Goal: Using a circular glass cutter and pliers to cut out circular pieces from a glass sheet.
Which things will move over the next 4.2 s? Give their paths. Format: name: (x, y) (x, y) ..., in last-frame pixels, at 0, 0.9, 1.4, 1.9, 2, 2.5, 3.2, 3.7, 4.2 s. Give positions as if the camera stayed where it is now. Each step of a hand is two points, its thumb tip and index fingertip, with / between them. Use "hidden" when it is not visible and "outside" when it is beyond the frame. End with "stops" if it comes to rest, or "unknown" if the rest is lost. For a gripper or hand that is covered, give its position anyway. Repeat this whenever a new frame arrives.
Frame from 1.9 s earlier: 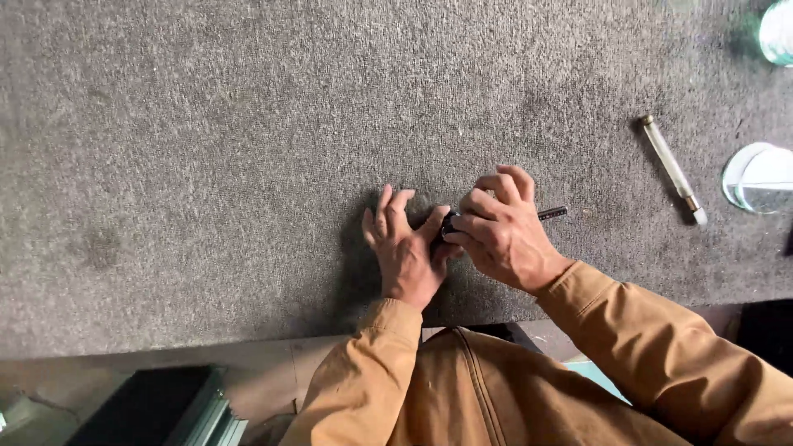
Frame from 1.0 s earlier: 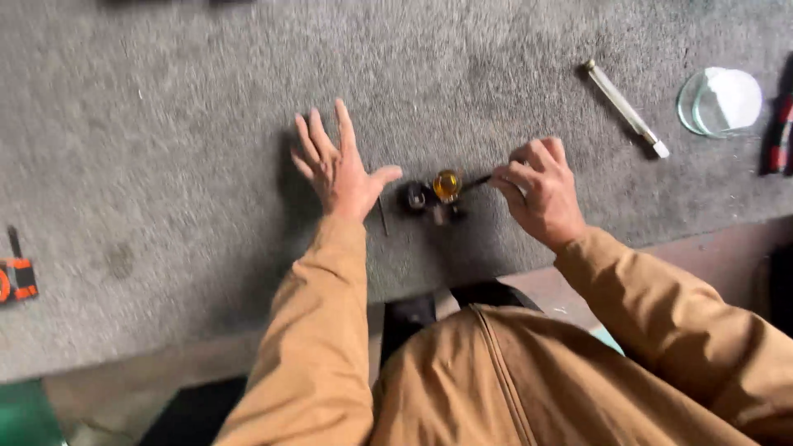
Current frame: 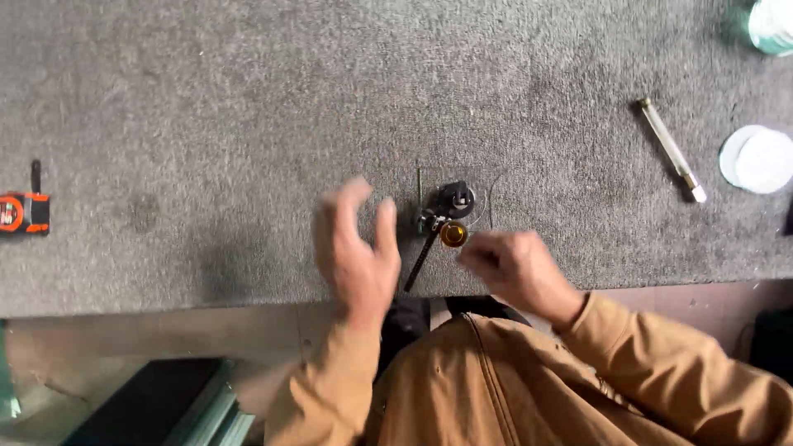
black circular glass cutter with amber oil cup: (446, 221) (444, 189) (455, 178) (483, 205) (484, 208) (485, 217) (469, 204) (344, 157) (339, 184)
pen-style glass cutter with brass ends: (672, 150) (672, 150) (672, 150) (672, 150) (672, 150) (672, 150) (672, 150) (643, 145) (488, 224)
left hand: (402, 196)/(374, 177) (494, 284)/(481, 228) (441, 263)/(450, 258) (435, 254)/(443, 248) (433, 255)/(442, 248) (444, 239)/(438, 209) (459, 224)/(459, 195) (367, 177)/(355, 172) (350, 209)/(306, 187)
right hand: (455, 257)/(462, 261) (412, 176)/(433, 110) (450, 151)/(492, 105) (504, 196)/(557, 179) (504, 203)/(557, 190) (506, 199)/(533, 170) (472, 205)/(489, 193) (643, 171)/(646, 171) (504, 239)/(503, 236)

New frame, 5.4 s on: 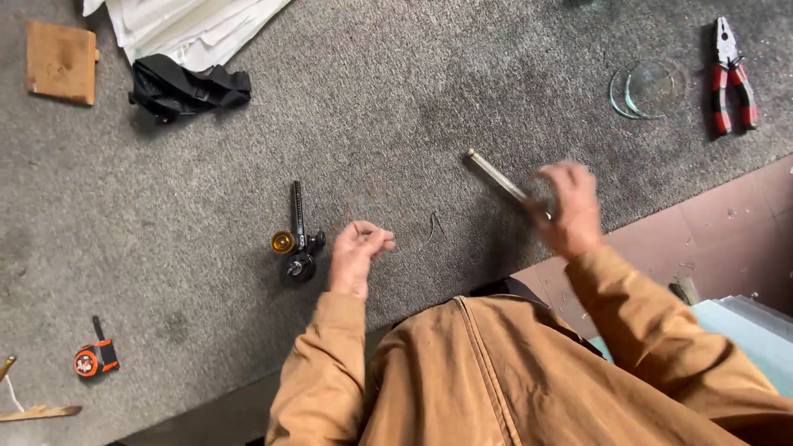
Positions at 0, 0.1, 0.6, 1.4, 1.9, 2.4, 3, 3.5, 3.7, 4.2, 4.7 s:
pen-style glass cutter with brass ends: (508, 185) (518, 170) stops
red and black handled pliers: (730, 74) (730, 74) (731, 69) (554, 332) (544, 320) (559, 326) (571, 293) (572, 292) (572, 290) (572, 317) (601, 330)
small clear glass piece: (406, 227) (416, 236) (496, 230) (510, 249) (515, 244) (520, 245) (517, 249) (513, 246) (513, 246) (511, 249) (492, 245)
left hand: (387, 234)/(379, 232) (412, 237)/(405, 232) (489, 233)/(493, 230) (507, 247)/(485, 222) (508, 243)/(483, 210) (509, 263)/(494, 251) (516, 290)/(518, 262) (507, 286)/(512, 259) (505, 285)/(512, 259) (527, 300)/(514, 292) (496, 245)/(488, 253)
right hand: (543, 200)/(548, 178) (610, 165)/(623, 135) (725, 118)/(729, 102) (553, 355)/(543, 338) (539, 344)/(540, 340) (559, 359)/(554, 346) (575, 313)/(576, 315) (575, 310)/(578, 316) (577, 306)/(580, 314) (583, 341)/(579, 336) (612, 359)/(601, 350)

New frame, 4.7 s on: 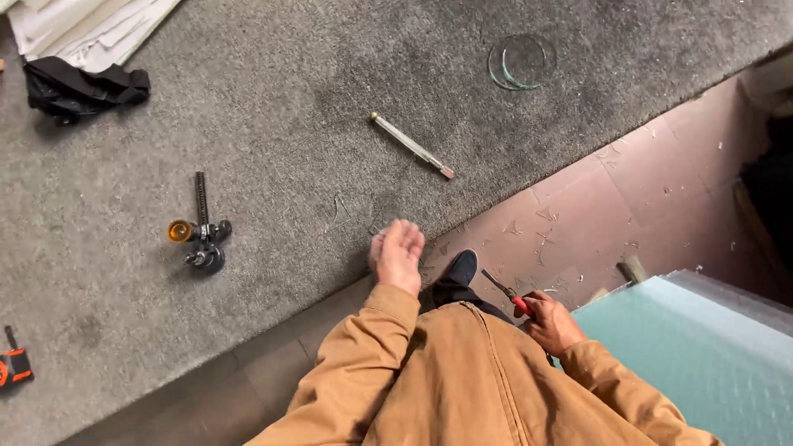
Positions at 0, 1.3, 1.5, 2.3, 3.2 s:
red and black handled pliers: (515, 299) (456, 279) (466, 286) (582, 291) (689, 30)
small clear glass piece: (394, 221) (427, 216) (427, 216) (444, 170) (531, 55)
left hand: (398, 220)/(394, 230) (418, 214)/(391, 193) (418, 214)/(391, 193) (435, 168)/(428, 156) (549, 93)/(519, 30)
right hand: (530, 327)/(521, 320) (461, 305)/(460, 302) (469, 307)/(468, 306) (568, 313)/(565, 299) (684, 51)/(697, 40)

